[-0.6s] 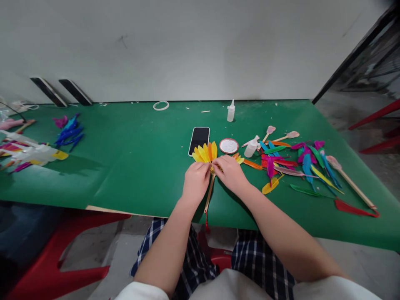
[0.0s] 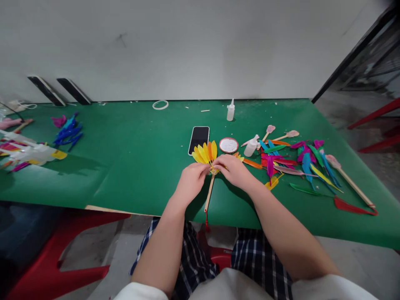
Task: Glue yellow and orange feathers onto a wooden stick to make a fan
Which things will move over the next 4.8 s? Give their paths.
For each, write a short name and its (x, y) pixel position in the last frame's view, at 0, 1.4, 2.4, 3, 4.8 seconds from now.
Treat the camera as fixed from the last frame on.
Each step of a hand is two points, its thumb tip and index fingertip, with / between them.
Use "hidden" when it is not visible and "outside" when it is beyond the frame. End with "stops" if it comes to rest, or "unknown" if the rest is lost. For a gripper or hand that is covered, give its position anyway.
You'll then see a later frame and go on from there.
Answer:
yellow feather: hidden hidden hidden (220, 164) (228, 148)
right hand: (215, 165)/(214, 169) (212, 168)/(212, 169) (218, 164)/(216, 165) (218, 161)/(218, 164) (219, 156)/(220, 158)

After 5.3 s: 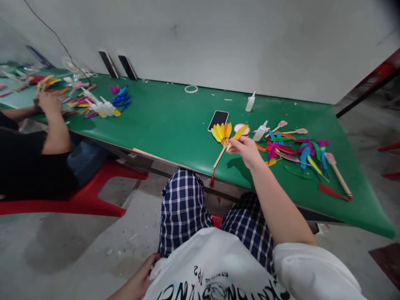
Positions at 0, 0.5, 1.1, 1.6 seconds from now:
yellow feather: (239, 133) (234, 155) (234, 171) (235, 178)
right hand: (230, 139)/(229, 141) (227, 163)/(227, 166) (230, 182)/(230, 183) (227, 182)/(227, 180)

